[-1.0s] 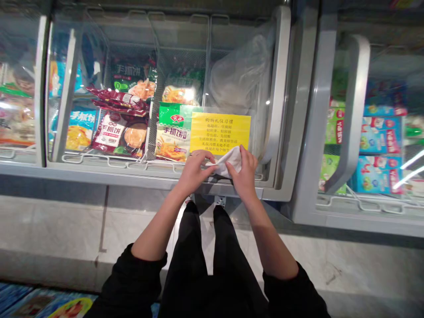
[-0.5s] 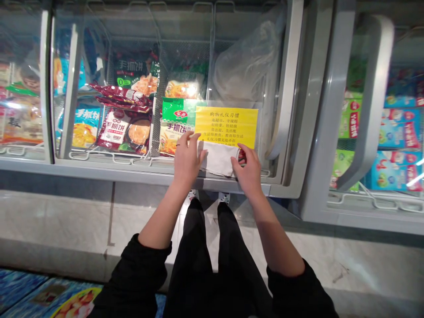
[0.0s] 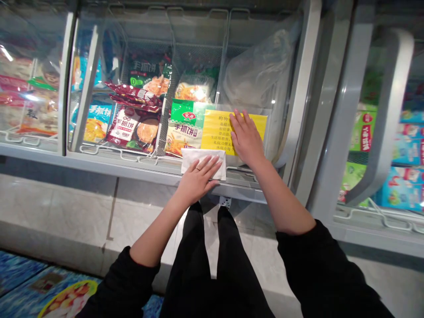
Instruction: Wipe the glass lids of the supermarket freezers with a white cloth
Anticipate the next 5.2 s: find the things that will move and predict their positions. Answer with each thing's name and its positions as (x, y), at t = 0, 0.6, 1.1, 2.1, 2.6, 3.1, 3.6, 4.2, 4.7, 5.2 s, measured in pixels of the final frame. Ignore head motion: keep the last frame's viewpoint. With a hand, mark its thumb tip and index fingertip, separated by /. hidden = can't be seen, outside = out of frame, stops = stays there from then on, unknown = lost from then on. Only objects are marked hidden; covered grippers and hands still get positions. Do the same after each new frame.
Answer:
white cloth: (203, 164) (196, 165) (178, 158) (176, 139) (177, 119) (173, 104) (180, 101) (177, 102) (175, 102) (180, 96)
left hand: (220, 181)/(223, 163) (212, 179)/(215, 161) (196, 170)/(196, 151) (191, 143)/(197, 126) (191, 123)/(197, 106) (187, 109)/(193, 93) (193, 103)/(199, 87) (192, 103)/(194, 83) (190, 97)/(189, 78) (194, 94)/(195, 76)
right hand: (233, 132)/(228, 114) (224, 125)/(224, 105) (209, 122)/(212, 103) (208, 122)/(210, 103) (208, 122)/(210, 103) (209, 122)/(211, 104) (210, 122)/(212, 104) (210, 122)/(211, 104) (208, 123)/(210, 103) (208, 123)/(210, 101)

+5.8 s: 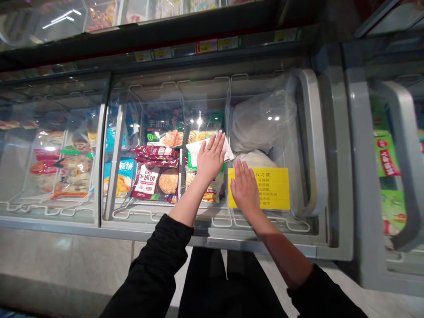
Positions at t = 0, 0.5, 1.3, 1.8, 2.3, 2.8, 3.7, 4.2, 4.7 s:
white cloth: (209, 151) (212, 151) (203, 135) (207, 124) (206, 123) (211, 122) (196, 126) (191, 121) (184, 119)
left hand: (223, 151)/(224, 134) (227, 151)/(228, 135) (217, 133)/(217, 118) (220, 123)/(223, 109) (218, 123)/(220, 108) (223, 123)/(227, 108) (209, 124)/(209, 108) (203, 118)/(203, 103) (196, 116)/(197, 102)
right hand: (233, 179)/(234, 160) (236, 166)/(236, 145) (235, 139)/(227, 125) (232, 137)/(228, 122) (233, 135)/(229, 120) (239, 133)/(236, 115) (221, 130)/(216, 114) (219, 127)/(217, 112) (220, 126)/(218, 112)

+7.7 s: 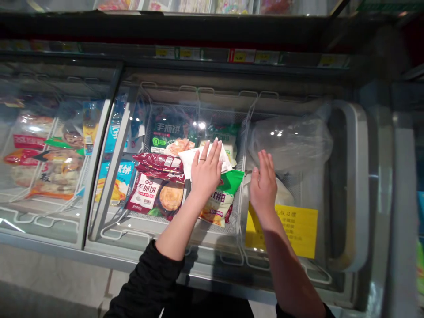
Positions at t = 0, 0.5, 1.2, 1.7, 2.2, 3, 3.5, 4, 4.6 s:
white cloth: (205, 161) (213, 159) (222, 152) (213, 149) (207, 159) (214, 193) (213, 205) (208, 205) (210, 190)
left hand: (221, 160)/(223, 141) (210, 158)/(221, 136) (179, 164)/(181, 145) (178, 163)/(181, 145) (178, 164)/(182, 146) (179, 167)/(183, 149) (171, 180)/(175, 161) stops
right hand: (256, 169)/(258, 149) (223, 168)/(220, 147) (215, 163)/(212, 146) (209, 158)/(203, 142) (202, 168)/(198, 151) (206, 200)/(207, 181) (206, 211)/(207, 191) (203, 210)/(203, 191) (203, 197)/(199, 178)

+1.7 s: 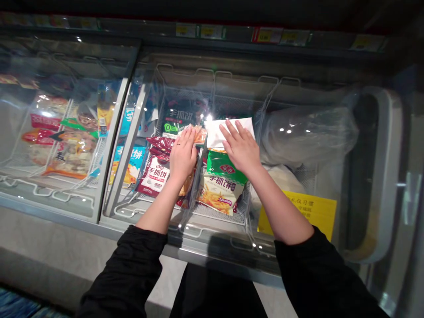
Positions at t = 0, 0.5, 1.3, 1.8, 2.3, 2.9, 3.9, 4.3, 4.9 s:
white cloth: (230, 133) (223, 143) (229, 178) (227, 190) (222, 189) (225, 174) (222, 183) (207, 201) (216, 205)
left hand: (193, 146)/(197, 128) (193, 147)/(198, 129) (194, 150)/(198, 132) (186, 162)/(191, 143) (185, 162)/(190, 144) (185, 161)/(191, 143) (186, 160)/(190, 143) (189, 160)/(192, 142) (189, 166)/(192, 141)
right hand: (225, 142)/(220, 125) (218, 152)/(214, 134) (220, 184)/(222, 165) (219, 195)/(222, 175) (216, 194)/(218, 175) (216, 181)/(214, 162) (214, 192)/(213, 173) (202, 208)/(197, 190) (210, 213)/(208, 195)

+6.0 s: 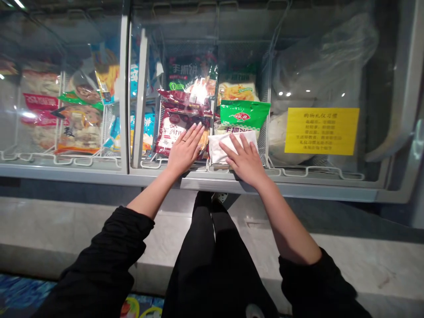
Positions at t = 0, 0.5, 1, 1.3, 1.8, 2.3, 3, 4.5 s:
white cloth: (233, 148) (218, 137) (202, 125) (207, 131) (209, 114) (209, 95) (200, 83) (202, 51)
left hand: (200, 145)/(206, 127) (187, 139)/(188, 119) (173, 138)/(167, 115) (164, 118)/(162, 95) (170, 91)/(172, 72) (168, 90)/(170, 72) (168, 90)/(170, 72) (167, 93)/(168, 65)
right hand: (229, 159)/(220, 143) (213, 151)/(204, 135) (197, 138)/(188, 121) (199, 143)/(194, 124) (201, 126)/(197, 104) (201, 107)/(199, 86) (194, 92)/(189, 75) (192, 62)/(191, 48)

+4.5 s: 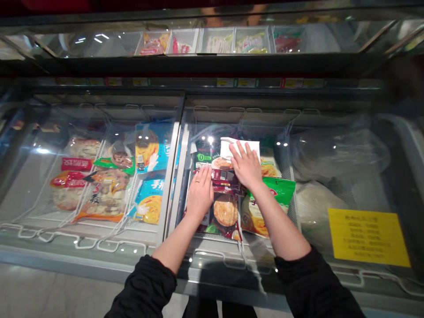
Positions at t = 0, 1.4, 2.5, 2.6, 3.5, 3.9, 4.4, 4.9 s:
white cloth: (240, 150) (222, 131) (208, 132) (211, 137) (194, 135) (221, 140) (219, 153) (213, 157)
left hand: (209, 183)/(213, 164) (201, 181)/(204, 164) (179, 157)/(182, 142) (178, 157)/(181, 142) (177, 157)/(180, 142) (178, 156)/(181, 142) stops
right hand: (231, 158)/(229, 145) (215, 137)/(214, 125) (202, 138)/(201, 126) (203, 145)/(203, 133) (187, 141)/(185, 130) (213, 148)/(214, 136) (209, 161)/(209, 148) (204, 165)/(203, 150)

